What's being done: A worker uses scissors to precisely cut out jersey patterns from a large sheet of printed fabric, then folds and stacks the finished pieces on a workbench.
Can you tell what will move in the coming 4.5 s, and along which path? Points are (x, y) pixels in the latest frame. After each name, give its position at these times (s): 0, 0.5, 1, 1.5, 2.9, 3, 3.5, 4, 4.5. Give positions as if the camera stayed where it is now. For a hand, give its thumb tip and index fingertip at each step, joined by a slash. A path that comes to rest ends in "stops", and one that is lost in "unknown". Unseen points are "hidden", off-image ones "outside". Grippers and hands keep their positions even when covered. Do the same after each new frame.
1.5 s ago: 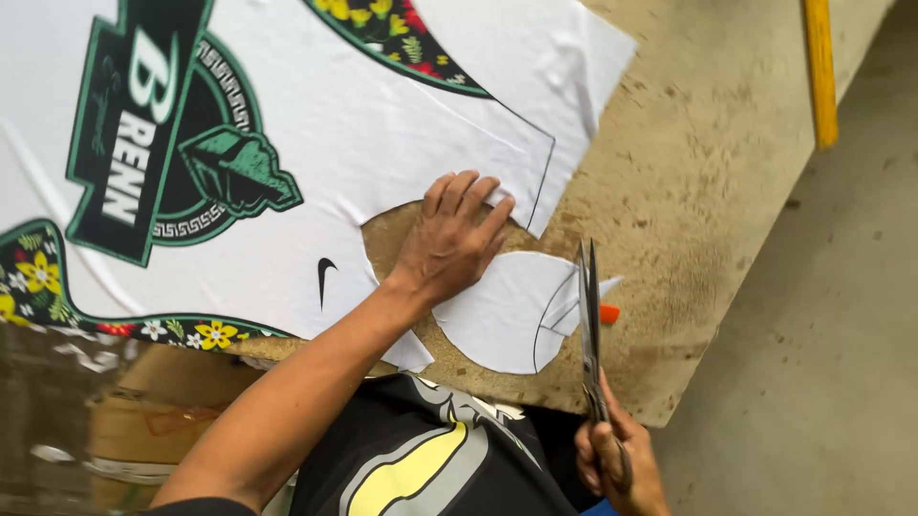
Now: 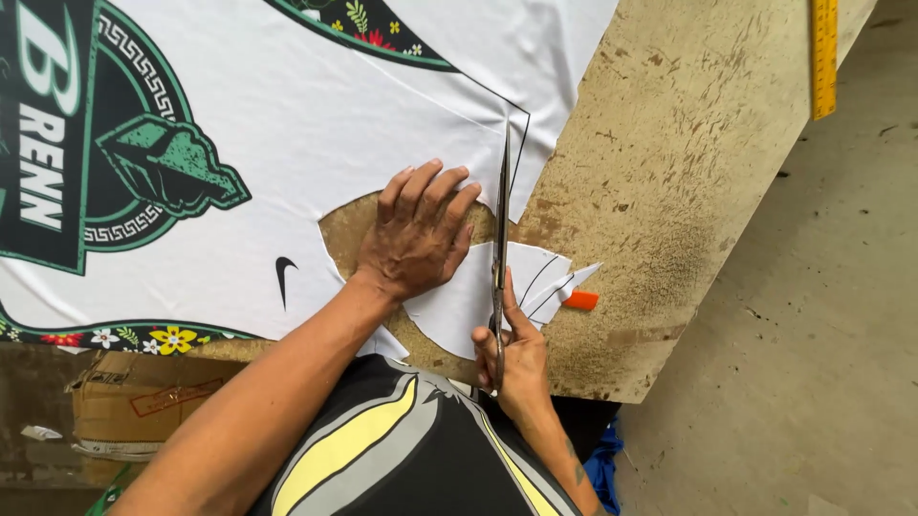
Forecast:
large metal scissors: (499, 280) (648, 206) (611, 186) (560, 175) (439, 153) (429, 150) (365, 142) (304, 99) (258, 65)
BRENN jersey front panel: (115, 151) (97, 154) (86, 149) (67, 127) (34, 110) (38, 98) outside outside outside
left hand: (469, 225)/(478, 184) (467, 219)/(487, 190) (463, 224)/(489, 188) (465, 219)/(484, 188) outside outside outside outside outside
right hand: (473, 332)/(502, 279) (669, 261)/(640, 193) (628, 239)/(604, 170) (578, 235)/(563, 164) (431, 229)/(458, 151) (418, 235)/(451, 156) (323, 227)/(384, 154) (239, 171)/(333, 114) (177, 95)/(280, 84)

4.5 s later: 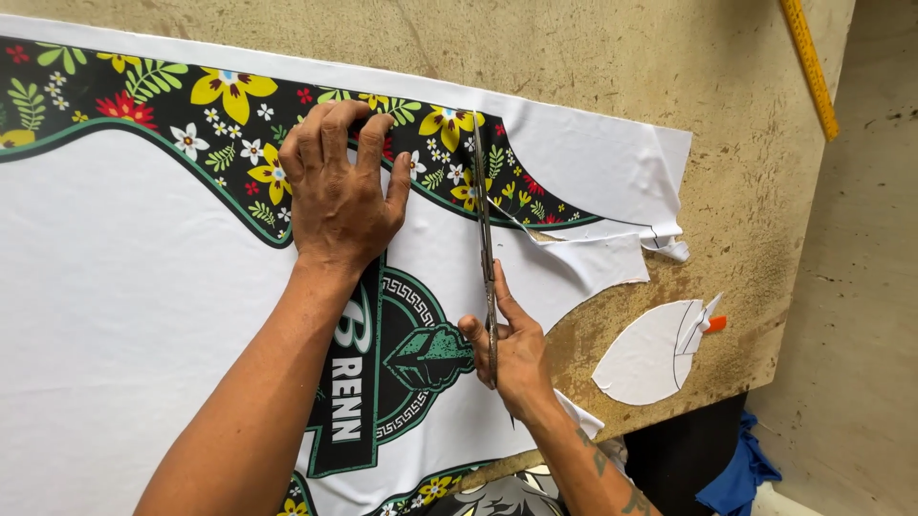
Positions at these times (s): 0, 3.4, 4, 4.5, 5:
large metal scissors: (486, 265) (488, 128) (397, 116) (337, 112) (273, 102)
BRENN jersey front panel: (344, 337) hidden hidden (247, 374) (225, 380)
right hand: (457, 312)/(488, 268) (528, 189)/(495, 114) (431, 175)/(403, 98) (360, 169)/(333, 83) (279, 155)/(252, 76)

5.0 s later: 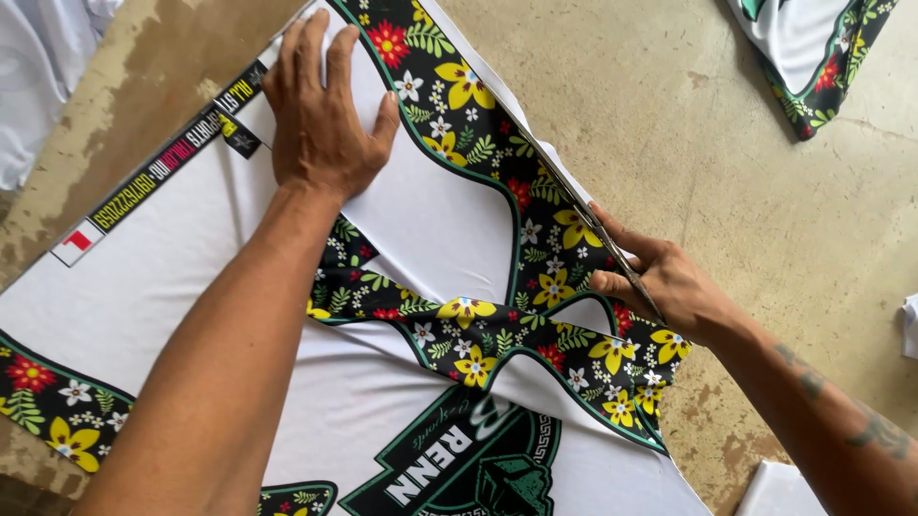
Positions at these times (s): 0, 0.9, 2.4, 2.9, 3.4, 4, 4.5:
large metal scissors: (602, 236) (555, 175) (493, 69) (637, 167) (767, 432) (775, 485) (775, 485)
BRENN jersey front panel: (387, 373) (366, 363) (374, 358) (373, 362) (393, 355) (433, 191) (502, 363)
narrow white fabric strip: (567, 175) (567, 175) (567, 175) (639, 209) (837, 456) (823, 457) (823, 457)
left hand: (392, 96)/(350, 29) (389, 94)/(338, 20) (392, 95)/(343, 22) (400, 103)/(354, 35) (434, 308)/(444, 249) (526, 384)/(541, 327) (199, 458)/(135, 422)
right hand: (594, 273)/(586, 207) (541, 234)/(567, 151) (489, 128)/(512, 59) (618, 251)/(659, 180) (725, 485)/(792, 461) (589, 472)/(620, 436) outside/(560, 502)

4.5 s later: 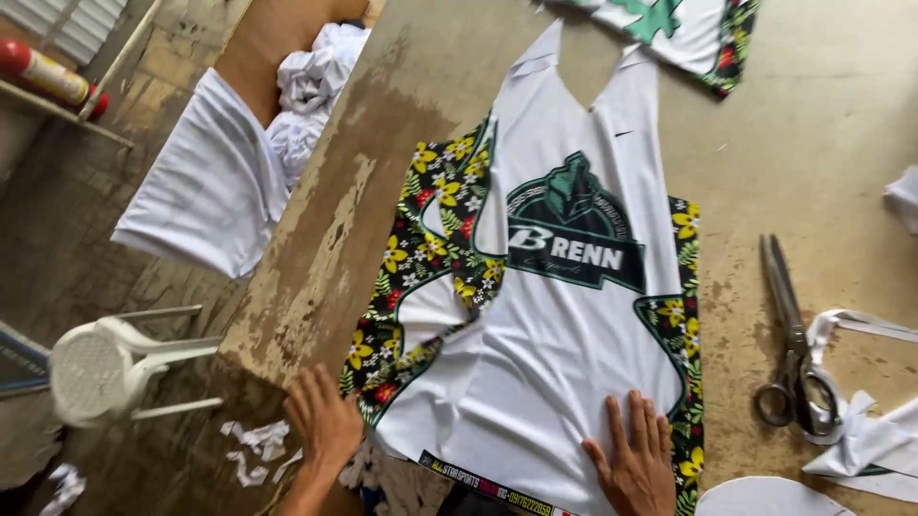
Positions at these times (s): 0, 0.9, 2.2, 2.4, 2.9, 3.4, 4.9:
BRENN jersey front panel: (545, 301) (541, 307) (658, 29) (594, 132) (545, 312) (545, 312) hidden
YABO 04 jersey back panel: (674, 29) (674, 29) (674, 29) (674, 29) (674, 29) outside (533, 267)
left hand: (353, 393)/(318, 365) (420, 211)/(391, 206) outside (382, 120)/(387, 91) (368, 246)/(361, 227) outside (458, 281)/(451, 252)
right hand: (587, 446)/(612, 400) (704, 340)/(731, 334) outside (872, 264)/(885, 237) (725, 381)/(759, 365) (714, 79)/(751, 91) (763, 356)/(777, 347)

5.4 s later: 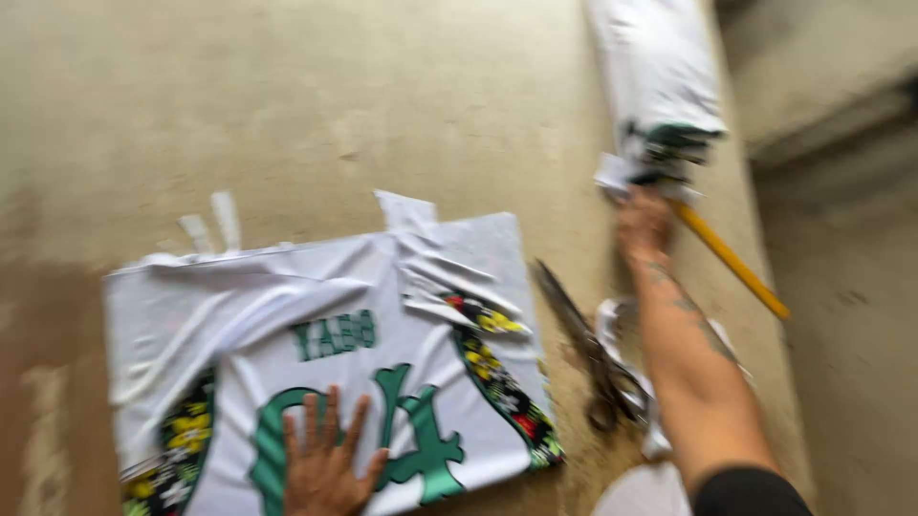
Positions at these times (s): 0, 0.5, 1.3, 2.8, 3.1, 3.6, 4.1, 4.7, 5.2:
YABO 04 jersey back panel: (330, 373) (330, 373) (330, 373) (363, 435) (412, 395) (408, 357) (406, 328) (405, 406) (688, 315)
small folded white fabric piece: (620, 176) (582, 172) outside hidden hidden hidden hidden hidden hidden
right hand: (626, 204)/(628, 199) (592, 199)/(594, 188) (355, 502)/(358, 486) (457, 512)/(467, 462) outside/(478, 488) (521, 436)/(522, 415) (514, 374)/(505, 373) (458, 461)/(453, 393) (743, 301)/(700, 277)

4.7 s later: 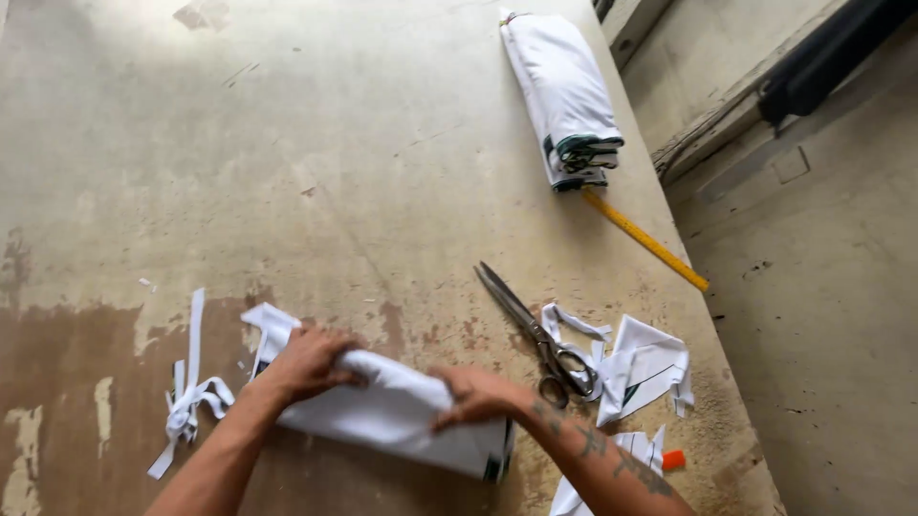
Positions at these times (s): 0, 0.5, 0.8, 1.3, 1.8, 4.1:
large metal scissors: (542, 340) (542, 340) (542, 340) (542, 340) (509, 358) hidden
YABO 04 jersey back panel: (387, 401) (618, 274) outside (571, 87) (589, 137) hidden
left hand: (357, 376)/(359, 345) (425, 320)/(383, 298) (431, 342)/(389, 313) (434, 350)/(390, 317) (429, 334)/(387, 310) outside
right hand: (432, 427)/(426, 375) (634, 246)/(607, 238) outside (595, 101)/(614, 95) (507, 376)/(509, 345) (104, 491)/(117, 420)

